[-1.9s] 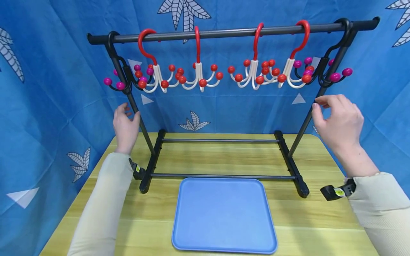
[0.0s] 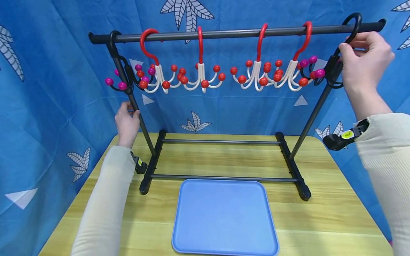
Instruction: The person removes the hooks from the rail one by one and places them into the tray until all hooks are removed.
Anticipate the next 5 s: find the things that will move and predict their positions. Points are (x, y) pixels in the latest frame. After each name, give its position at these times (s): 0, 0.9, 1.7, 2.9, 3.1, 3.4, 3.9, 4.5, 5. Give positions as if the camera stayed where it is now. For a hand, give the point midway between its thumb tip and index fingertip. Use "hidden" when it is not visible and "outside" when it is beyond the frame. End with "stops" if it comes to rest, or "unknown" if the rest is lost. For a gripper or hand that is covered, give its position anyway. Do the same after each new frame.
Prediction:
black hook with pink balls: (332, 65) (338, 63) (343, 87) (287, 142) (280, 150) (270, 160) (257, 175) (252, 186) (250, 191)
right hand: (344, 40) (359, 36) (366, 65) (295, 132) (286, 140) (276, 152) (261, 168) (256, 182) (256, 189)

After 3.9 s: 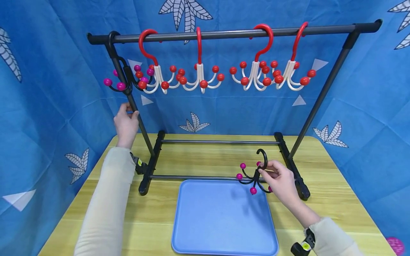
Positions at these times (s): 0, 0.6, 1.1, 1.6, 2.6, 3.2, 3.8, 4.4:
black hook with pink balls: (257, 175) (252, 185) (250, 190) stops
right hand: (261, 168) (256, 181) (256, 189) (254, 186) (287, 109) (299, 59) (290, 49) (294, 45)

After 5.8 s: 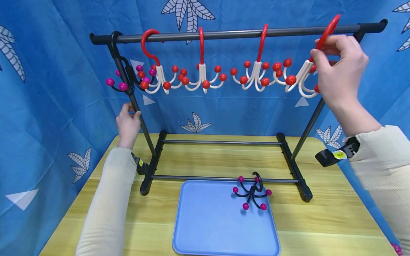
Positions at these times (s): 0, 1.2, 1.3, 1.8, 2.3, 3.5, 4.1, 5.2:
red and white hook: (306, 69) (266, 118) (261, 123) (238, 146) (229, 167) (226, 192) stops
right hand: (314, 44) (270, 101) (264, 107) (241, 133) (230, 156) (228, 187) (229, 191) (246, 138)

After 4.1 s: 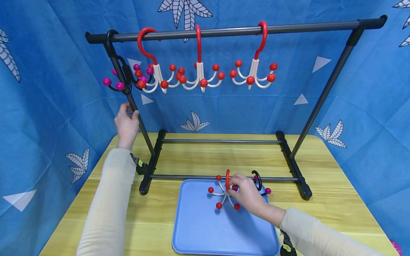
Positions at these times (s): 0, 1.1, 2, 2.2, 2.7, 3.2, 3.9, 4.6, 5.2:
red and white hook: (254, 68) (254, 68) (254, 68) (254, 68) (255, 67) (257, 68) (262, 60) (254, 88) (236, 118)
right hand: (228, 190) (245, 137) (264, 70) (268, 58) (263, 45) (262, 43) (267, 33) (259, 65) (237, 101)

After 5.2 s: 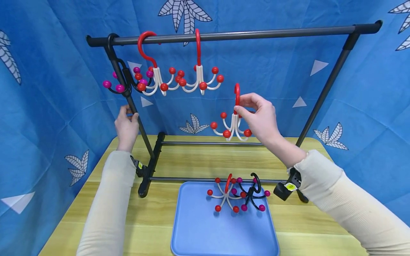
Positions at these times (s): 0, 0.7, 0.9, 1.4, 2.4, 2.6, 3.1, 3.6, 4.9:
red and white hook: (235, 121) (218, 148) (214, 155) (208, 171) (201, 191) (201, 194) stops
left hand: (136, 110) (137, 110) (137, 110) (136, 110) (136, 110) (136, 110) (136, 110) (132, 107) (128, 60)
right hand: (236, 104) (218, 135) (214, 143) (207, 160) (200, 184) (202, 187) (202, 191) (212, 170) (316, 105)

